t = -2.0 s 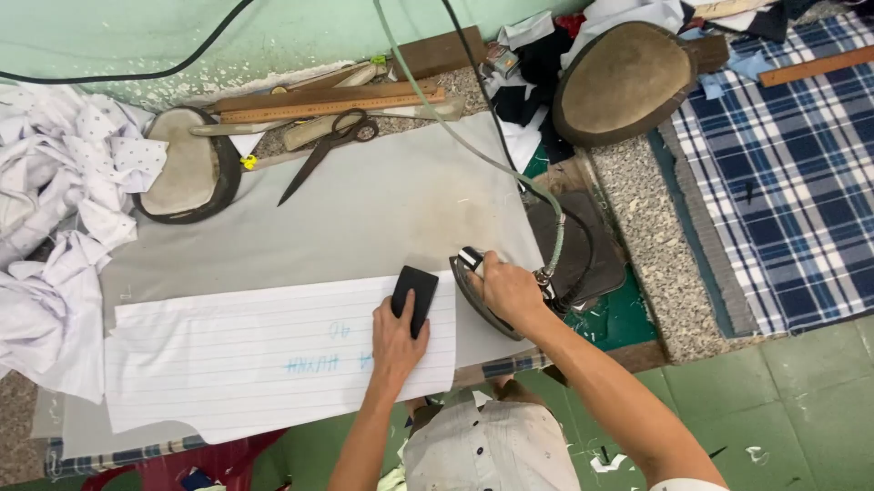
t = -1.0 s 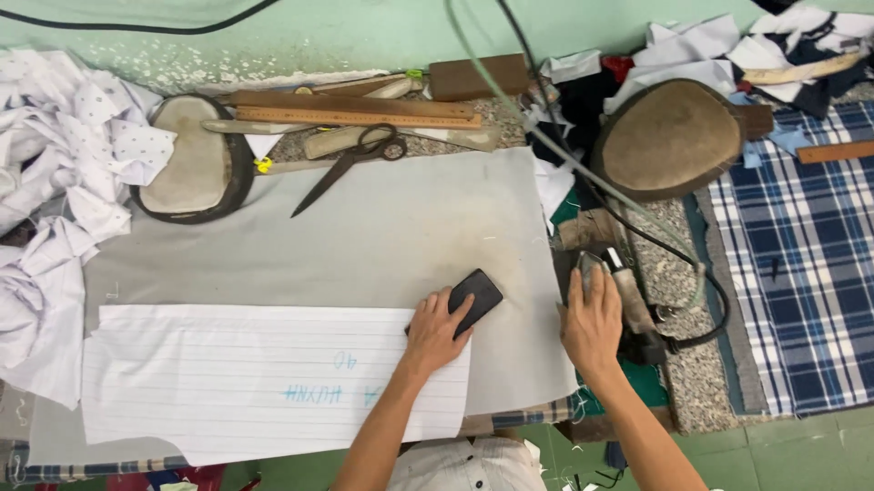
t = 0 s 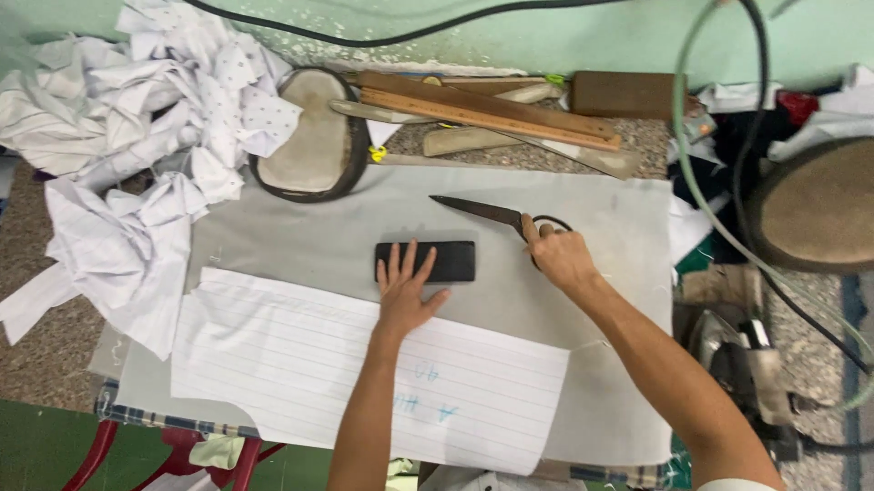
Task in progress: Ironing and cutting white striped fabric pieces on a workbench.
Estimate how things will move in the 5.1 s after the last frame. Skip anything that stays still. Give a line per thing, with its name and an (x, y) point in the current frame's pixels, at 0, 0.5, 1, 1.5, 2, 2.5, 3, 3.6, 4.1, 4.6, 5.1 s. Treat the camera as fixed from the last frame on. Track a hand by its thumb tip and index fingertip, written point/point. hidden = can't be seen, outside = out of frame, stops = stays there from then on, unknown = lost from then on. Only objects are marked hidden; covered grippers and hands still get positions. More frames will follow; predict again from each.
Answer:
black rectangular weight block: (425, 262) (466, 278) (482, 279) (488, 279) (490, 281) (492, 282) (476, 286) stops
large tailor's scissors: (512, 218) (644, 447) (615, 457) (561, 441) (597, 451) (615, 438) outside outside (667, 408) (661, 396) (657, 389)
left hand: (447, 292)/(433, 250) (481, 305)/(472, 268) (488, 308)/(481, 271) (493, 305)/(478, 275) (495, 307)/(481, 279) (499, 308)/(484, 278) (606, 399)/(586, 353) (558, 427)/(555, 399) (559, 396)/(526, 360) (561, 394)/(534, 355) (562, 395)/(542, 358)
right hand: (534, 247)/(524, 219) outside outside (549, 471)/(539, 486) (602, 489)/outside (621, 476)/(616, 472) outside/(818, 490) outside (692, 454)/(701, 454) (701, 438)/(692, 422) (696, 438)/(684, 410)

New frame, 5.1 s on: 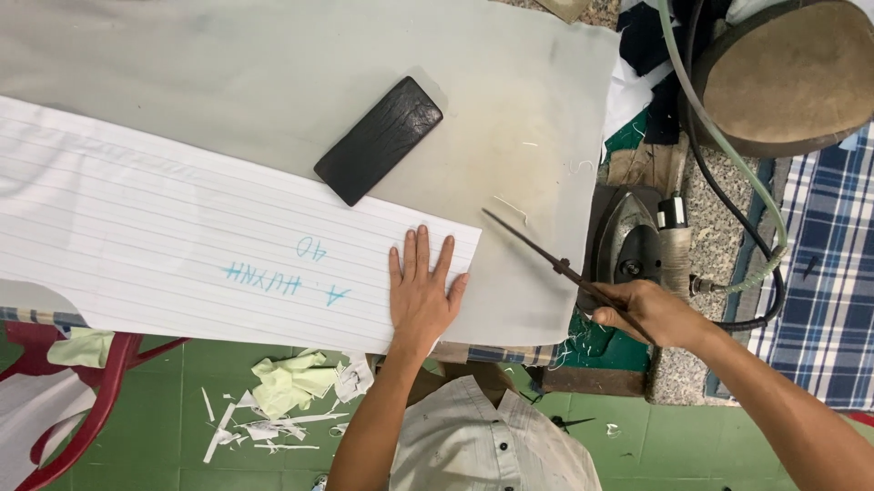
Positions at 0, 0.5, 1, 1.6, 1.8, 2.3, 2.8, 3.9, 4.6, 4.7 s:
steam iron: (649, 252) (649, 252) (649, 252) (649, 252) (649, 252) (649, 252) (649, 252) (634, 266) (352, 263) (298, 271)
black rectangular weight block: (378, 140) (378, 140) (347, 98) (325, 63) (325, 63) (325, 63) (325, 63) (437, 283) (459, 308) (459, 308)
large tailor's scissors: (565, 269) (491, 96) (471, 67) stops
white striped fabric piece with blue writing: (212, 245) (212, 245) (246, 252) (238, 246) (231, 249) (315, 275) (297, 279) (282, 275) stops
left hand: (468, 274)/(450, 236) (429, 320)/(409, 284) (191, 311)/(148, 275) (56, 251)/(9, 217) (29, 256)/outside (128, 309)/(81, 276) (164, 238)/(119, 197) (450, 322)/(440, 292) (103, 250)/(56, 229) (136, 246)/(90, 220)
right hand: (594, 314)/(587, 290) (495, 162)/(498, 123) (324, 142)/(358, 100) (351, 284)/(387, 253) (312, 279)/(344, 242) (408, 333)/(436, 289) (424, 316)/(449, 287) (635, 243)/(651, 233) (356, 263)/(354, 207) (295, 275)/(287, 228)

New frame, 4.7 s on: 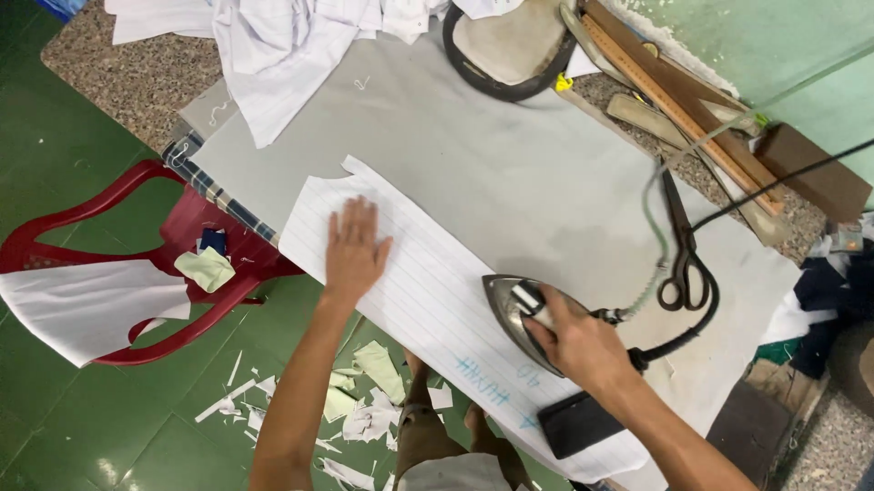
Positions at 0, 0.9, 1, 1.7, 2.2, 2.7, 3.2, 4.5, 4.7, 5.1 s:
steam iron: (541, 325) (430, 216) (434, 221) (469, 334) (470, 343) (436, 240) (383, 177) (361, 146) (373, 103) (436, 97)
black rectangular weight block: (584, 421) (584, 421) (584, 421) (584, 421) (584, 421) (584, 421) (584, 421) (502, 295) (406, 219) (347, 160)
left hand: (391, 237)/(376, 205) (370, 206)/(365, 175) (369, 206)/(364, 172) (371, 205)/(371, 179) (370, 206)/(369, 180) (369, 207)/(371, 181) (337, 183)/(338, 157) (507, 302)/(507, 302) (407, 234)/(413, 203) (352, 179)/(351, 149)
right hand: (529, 325)/(541, 289) (406, 223)/(432, 215) (405, 220)/(430, 216) (446, 327)/(474, 325) (444, 344)/(472, 334) (414, 241)/(434, 222) (363, 176)/(392, 171) (324, 126)/(352, 126) (336, 92)/(366, 82) (432, 60)/(449, 43)

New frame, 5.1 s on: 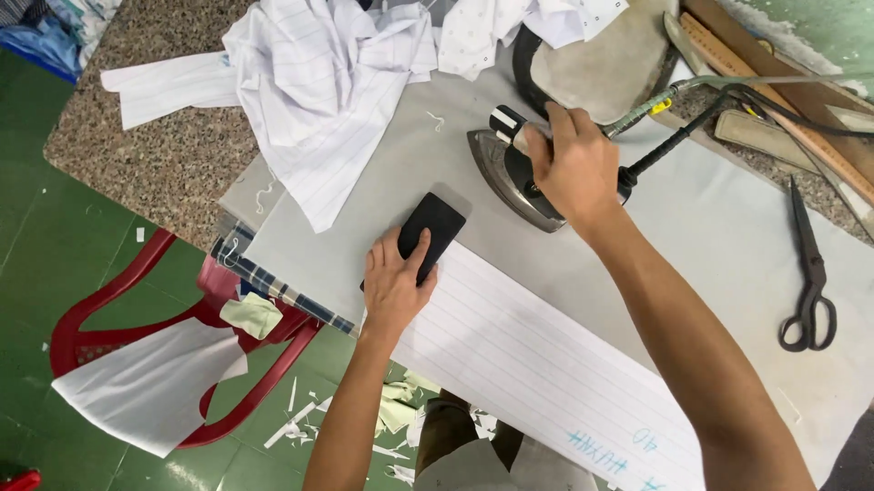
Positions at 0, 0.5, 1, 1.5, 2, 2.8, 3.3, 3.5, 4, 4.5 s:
steam iron: (535, 173) (540, 175) (567, 294) (594, 320) (684, 372) (612, 399) (648, 396) (680, 308) (723, 223) (723, 223)
black rectangular weight block: (422, 237) (425, 236) (426, 240) (447, 264) (517, 300) (489, 283) (513, 298) (575, 350) (674, 358) (724, 381)
large tailor's scissors: (813, 270) (813, 270) (813, 270) (813, 270) (813, 270) (813, 270) (813, 270) (813, 270) (823, 288) (845, 411)
left hand: (433, 262)/(430, 231) (435, 260)/(429, 230) (439, 264)/(432, 233) (441, 287)/(473, 244) (501, 323)/(547, 290) (470, 302)/(516, 279) (494, 315)/(537, 293) (563, 366)/(604, 351) (660, 378)/(690, 352) (699, 395)/(733, 370)
right hand: (530, 131)/(550, 109) (513, 161)/(536, 122) (543, 294)/(553, 264) (561, 322)/(583, 312) (654, 365)/(676, 353) (591, 380)/(618, 374) (632, 376)/(655, 374) (677, 276)/(700, 283) (862, 359)/outside (809, 463)/(853, 446)

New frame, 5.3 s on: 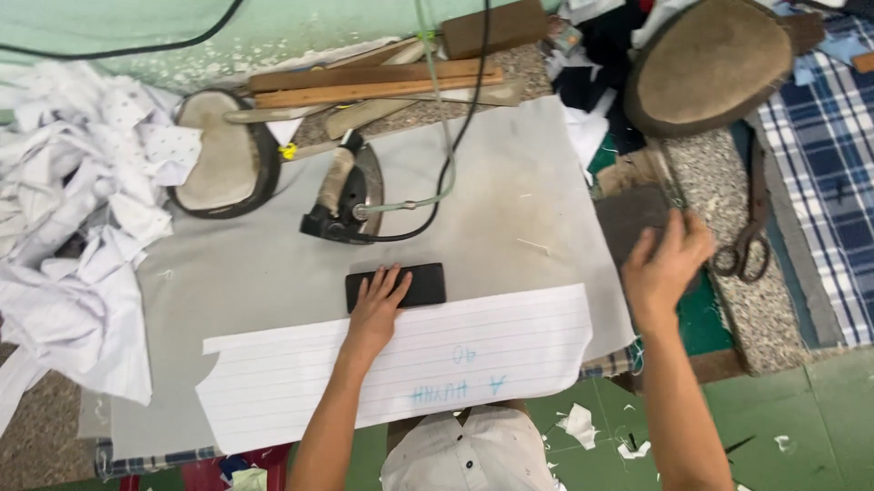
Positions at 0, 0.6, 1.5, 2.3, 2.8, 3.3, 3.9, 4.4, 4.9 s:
steam iron: (345, 191) (346, 161) (362, 149) stops
black rectangular weight block: (396, 288) (162, 281) (158, 273) stops
white striped fabric piece with blue writing: (396, 366) (396, 366) (498, 400) (389, 396) (365, 359) (359, 359) (410, 349) (406, 350) (377, 355)
left hand: (398, 307)/(409, 275) (202, 309)/(199, 293) (460, 487)/(441, 455) (177, 385)/(174, 380) (253, 407)/(222, 394) (225, 421)/(191, 410) (383, 394)/(367, 363) (300, 376)/(270, 359) (165, 351)/(134, 346)
right hand: (654, 229)/(674, 213) (310, 197)/(331, 161) outside (538, 364)/(552, 344) (502, 351)/(520, 325) (486, 382)/(500, 345) (419, 380)/(415, 350) (493, 328)/(497, 305) (401, 303)/(396, 289)

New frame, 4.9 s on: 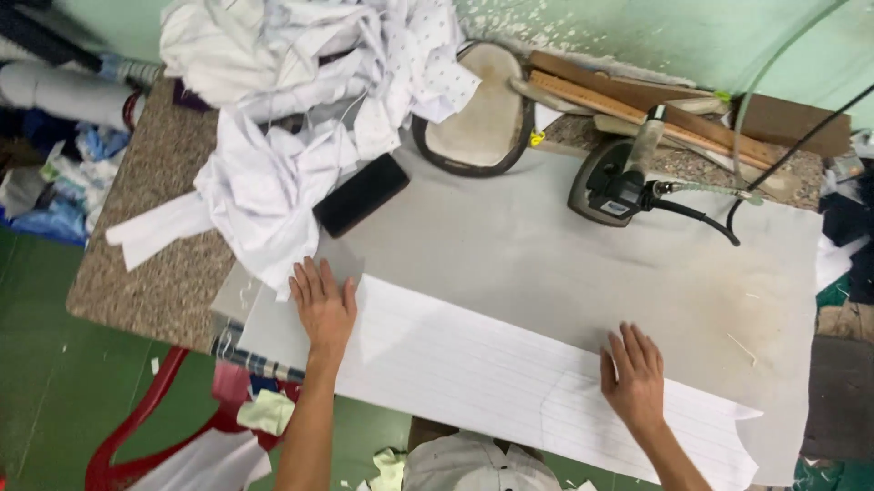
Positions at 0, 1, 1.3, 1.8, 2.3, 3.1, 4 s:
steam iron: (617, 177) (632, 268) (641, 267) (638, 287) (488, 327) (399, 286) (352, 279)
black rectangular weight block: (361, 195) (457, 279) (608, 406) (609, 402) (609, 402) (620, 402) (443, 336)
left hand: (350, 279)/(323, 261) (473, 304)/(466, 270) (629, 437)/(629, 398) (420, 320)/(410, 293) (388, 303)/(375, 275) (590, 411)/(571, 375) (454, 347)/(441, 316)
right hand: (604, 350)/(609, 336) (654, 263)/(669, 232) (631, 239)/(642, 244) (611, 270)/(625, 259) (457, 335)/(459, 298) (354, 280)/(379, 265) (307, 296)/(322, 275)

